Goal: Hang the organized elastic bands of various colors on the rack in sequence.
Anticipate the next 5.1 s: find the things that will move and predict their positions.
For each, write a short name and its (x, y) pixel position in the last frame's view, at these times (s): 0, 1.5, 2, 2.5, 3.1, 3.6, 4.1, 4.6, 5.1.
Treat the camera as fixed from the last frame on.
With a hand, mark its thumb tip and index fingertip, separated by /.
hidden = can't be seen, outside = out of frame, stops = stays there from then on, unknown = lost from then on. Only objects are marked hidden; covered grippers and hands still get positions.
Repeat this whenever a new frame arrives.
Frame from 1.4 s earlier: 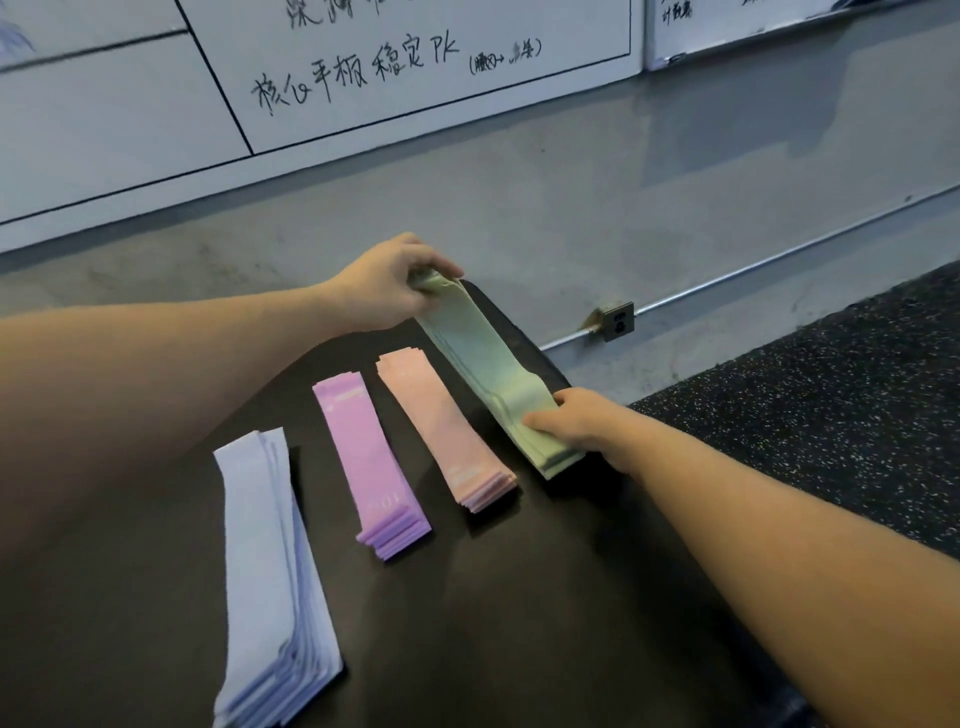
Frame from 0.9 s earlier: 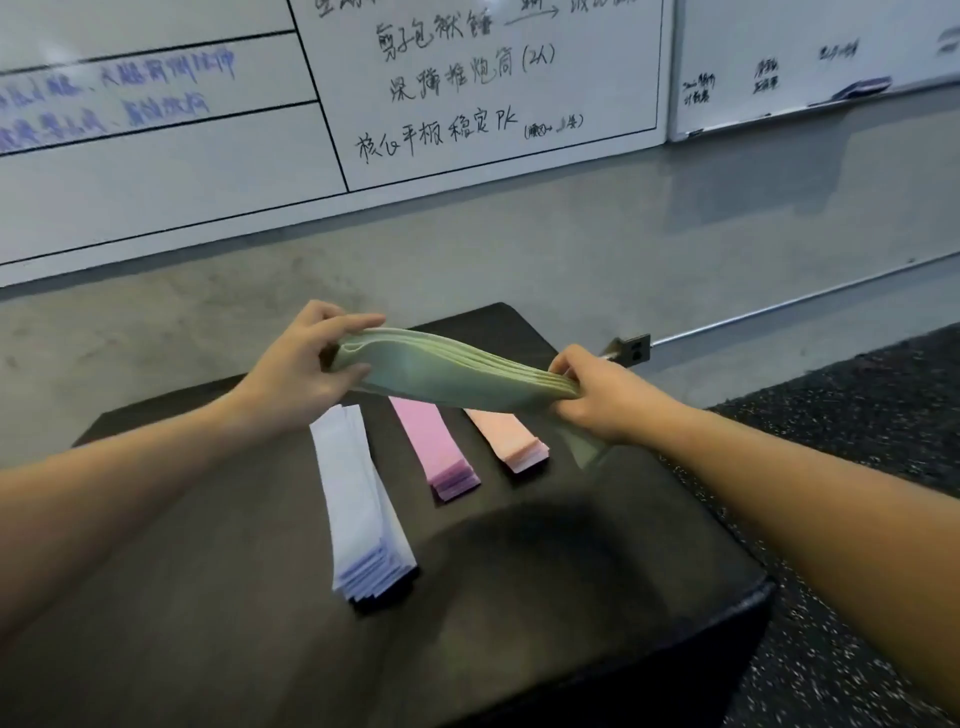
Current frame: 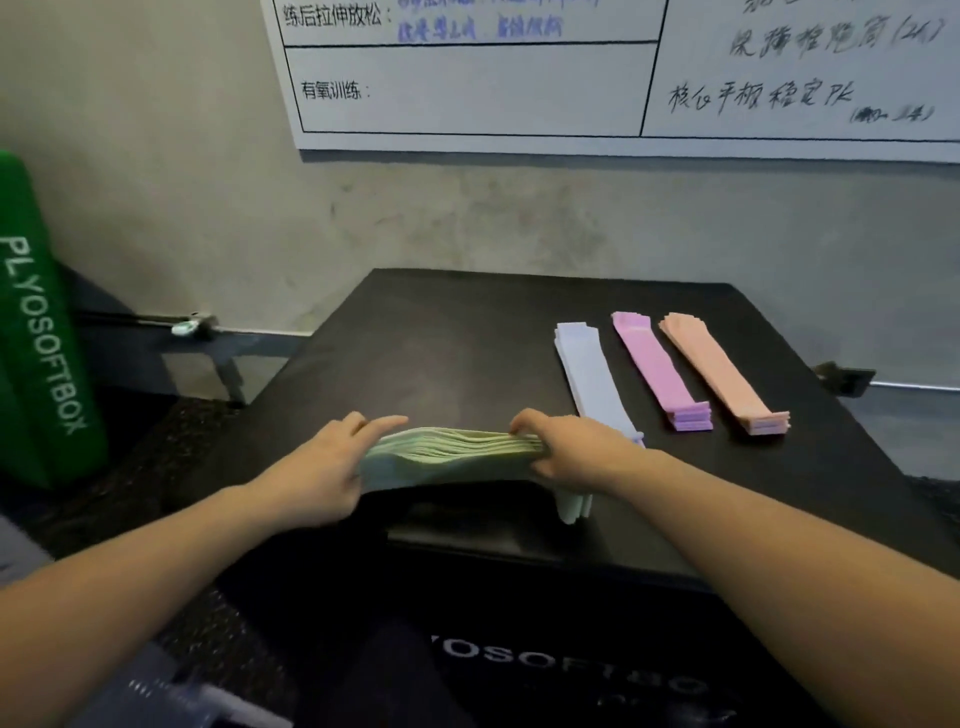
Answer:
stack of green elastic bands: (450, 455) (459, 465) (456, 469) (306, 451) outside outside outside outside outside
left hand: (355, 481)/(405, 418) (421, 474)/(422, 444) (409, 480)/(405, 457) (239, 489)/(227, 449) outside outside outside outside outside
right hand: (535, 461)/(513, 430) (497, 472)/(507, 445) (510, 481)/(502, 450) (377, 444)/(371, 402) outside outside outside outside outside

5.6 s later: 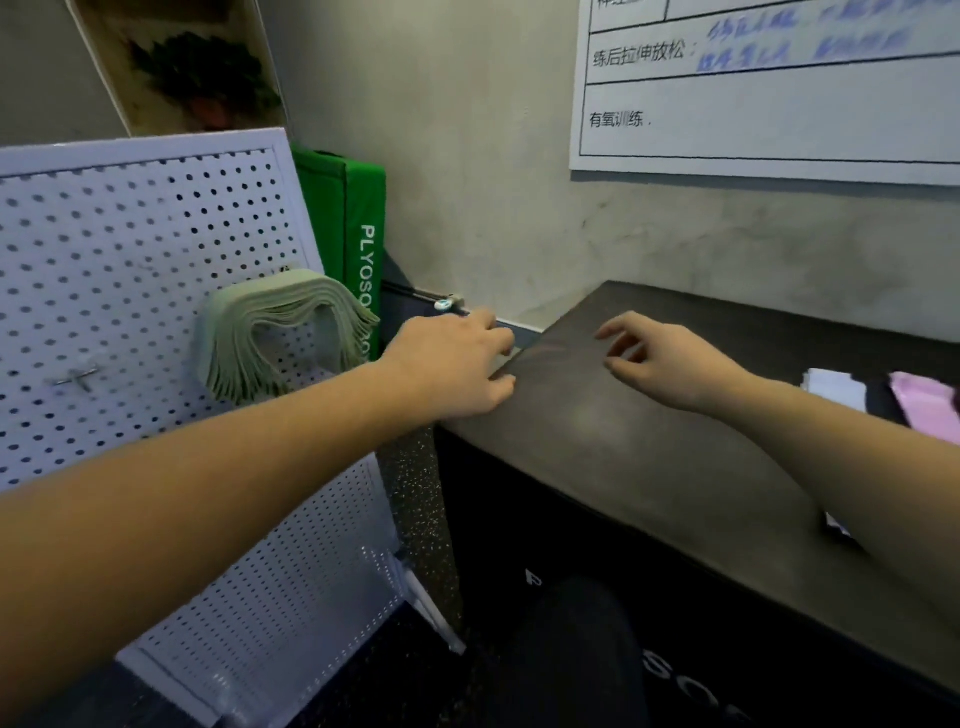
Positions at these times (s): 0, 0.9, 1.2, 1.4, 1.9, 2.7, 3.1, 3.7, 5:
stack of light blue elastic bands: (834, 393) (834, 393) (857, 461) (853, 461) (854, 458) (859, 436) (792, 442) (718, 466) (735, 477)
left hand: (522, 370)/(508, 344) (816, 402)/(804, 387) (836, 391)/(822, 366) (838, 393)/(825, 369) (830, 397)/(830, 386) (801, 372)/(810, 352) (705, 407)/(757, 365) (634, 453)/(662, 414) (670, 465)/(678, 448)
right hand: (605, 363)/(597, 338) (869, 502)/(868, 488) (872, 501)/(870, 485) (873, 499)/(872, 484) (867, 501)/(872, 487) (868, 502)/(869, 487) (867, 507)/(851, 473) (809, 516)/(798, 474) (789, 501)/(787, 481)

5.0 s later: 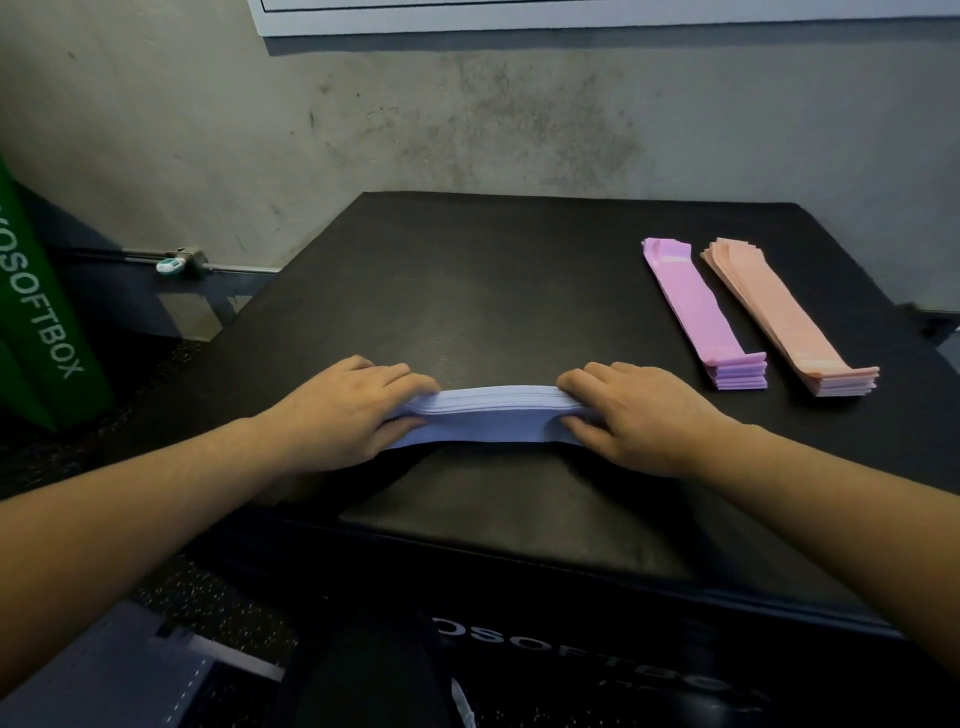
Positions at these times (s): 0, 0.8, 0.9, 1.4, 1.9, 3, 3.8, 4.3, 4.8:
stack of light blue elastic bands: (495, 414) (187, 499) (8, 572) hidden hidden outside hidden hidden hidden
left hand: (424, 422)/(435, 393) (73, 557)/(95, 496) outside unknown
right hand: (559, 420)/(557, 394) (337, 458)/(329, 427) (219, 493)/(204, 455) outside outside outside outside (484, 444)/(470, 421) (720, 343)/(713, 348)

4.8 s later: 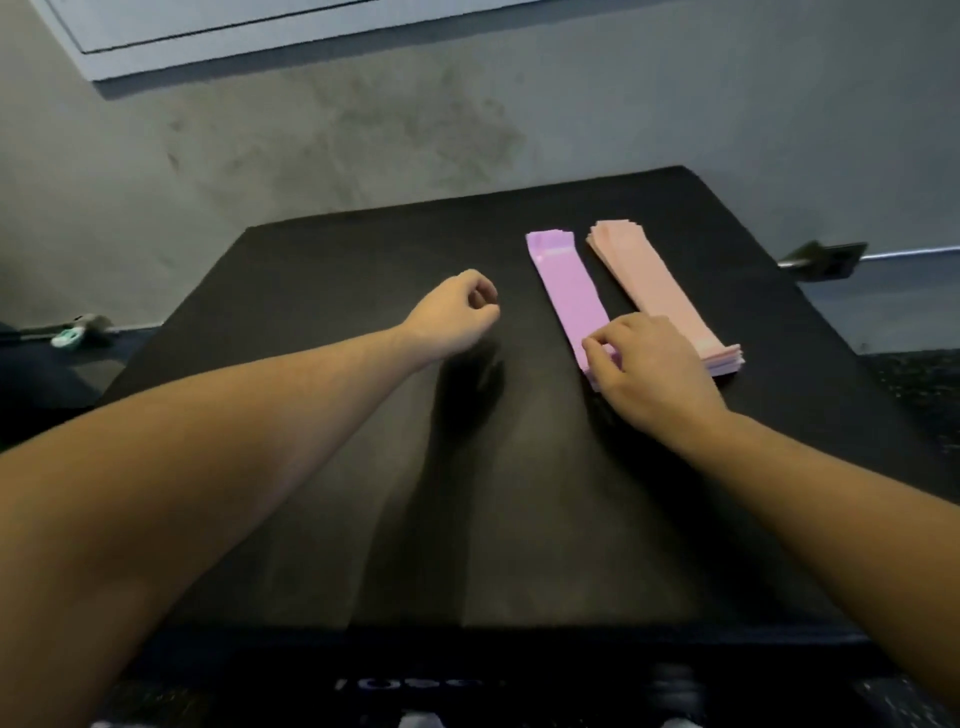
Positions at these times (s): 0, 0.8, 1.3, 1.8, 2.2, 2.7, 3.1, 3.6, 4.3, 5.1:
stack of purple elastic bands: (574, 300) (581, 301) (555, 281) (486, 373) (411, 416) (407, 439) (398, 447) (411, 449) (342, 434) hidden
left hand: (499, 305)/(497, 295) (553, 239)/(544, 217) (488, 222)/(479, 198) (386, 350)/(385, 321) (295, 439)/(302, 381) (297, 463)/(335, 410) (311, 463)/(329, 416) (342, 450)/(357, 423) (271, 447)/(293, 425) unknown
right hand: (586, 344)/(587, 348) (596, 342)/(581, 362) (597, 344)/(595, 365) (587, 361)/(578, 351) (527, 386)/(514, 383) (533, 437)/(498, 417) (479, 437)/(489, 401) (477, 434)/(489, 420) (416, 419)/(413, 403) unknown

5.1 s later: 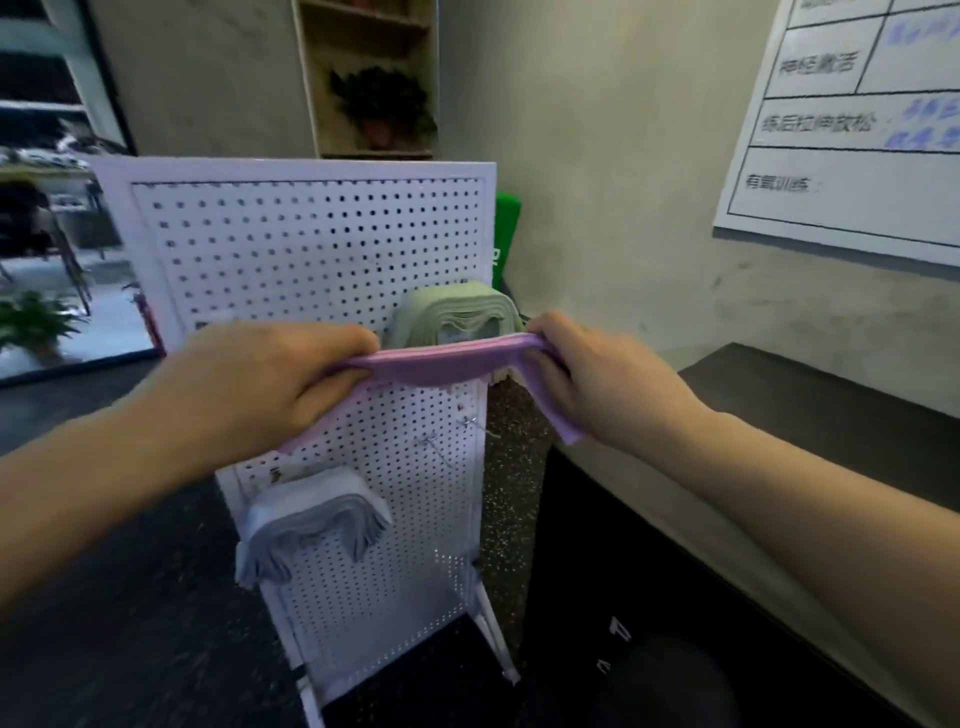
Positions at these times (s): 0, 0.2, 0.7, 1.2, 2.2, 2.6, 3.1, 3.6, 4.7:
stack of purple elastic bands: (446, 362) (328, 323) (276, 336) (264, 355) (317, 363) stops
left hand: (373, 375)/(380, 367) (241, 326)/(237, 322) (189, 355)/(184, 343) (222, 397)/(195, 369) (647, 394)/(620, 390) (949, 525)/(929, 527) outside outside outside
right hand: (523, 347)/(532, 344) (407, 312)/(420, 306) (347, 324)/(358, 317) (326, 377)/(333, 351) (715, 452)/(728, 451) outside outside outside outside

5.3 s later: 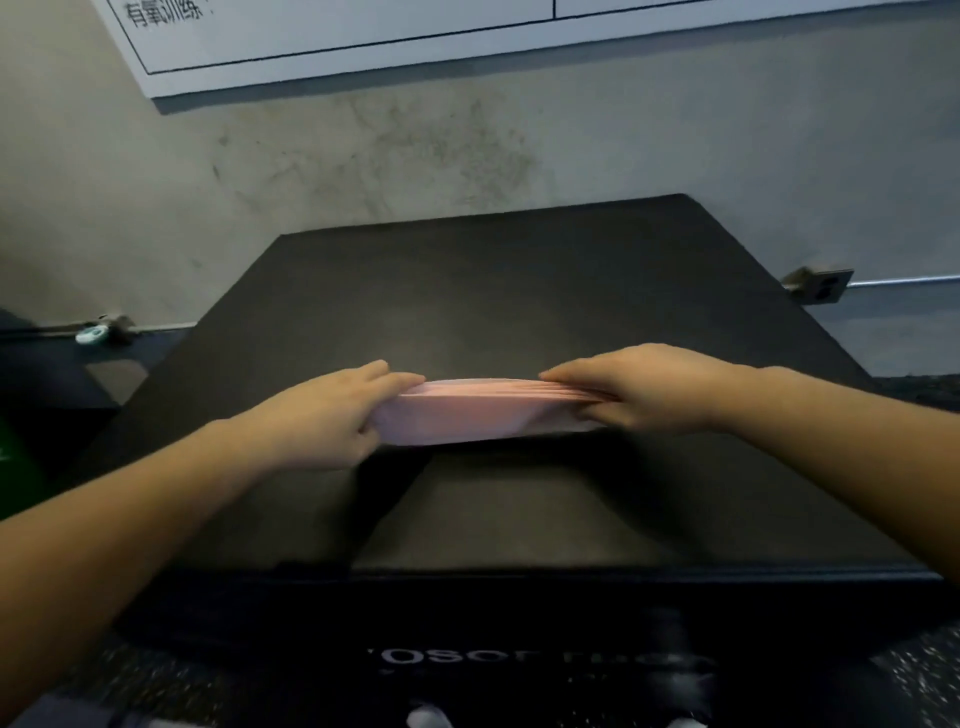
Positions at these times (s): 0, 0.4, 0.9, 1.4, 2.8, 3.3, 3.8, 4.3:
stack of peach elastic bands: (483, 410) (465, 421) (470, 427) (483, 427) outside outside outside outside
left hand: (384, 427)/(428, 370) (379, 437)/(405, 371) (396, 426)/(390, 415) (410, 434)/(419, 409) outside outside outside outside
right hand: (578, 414)/(539, 376) (561, 426)/(552, 396) (551, 420)/(567, 411) (554, 424)/(545, 398) outside outside outside outside

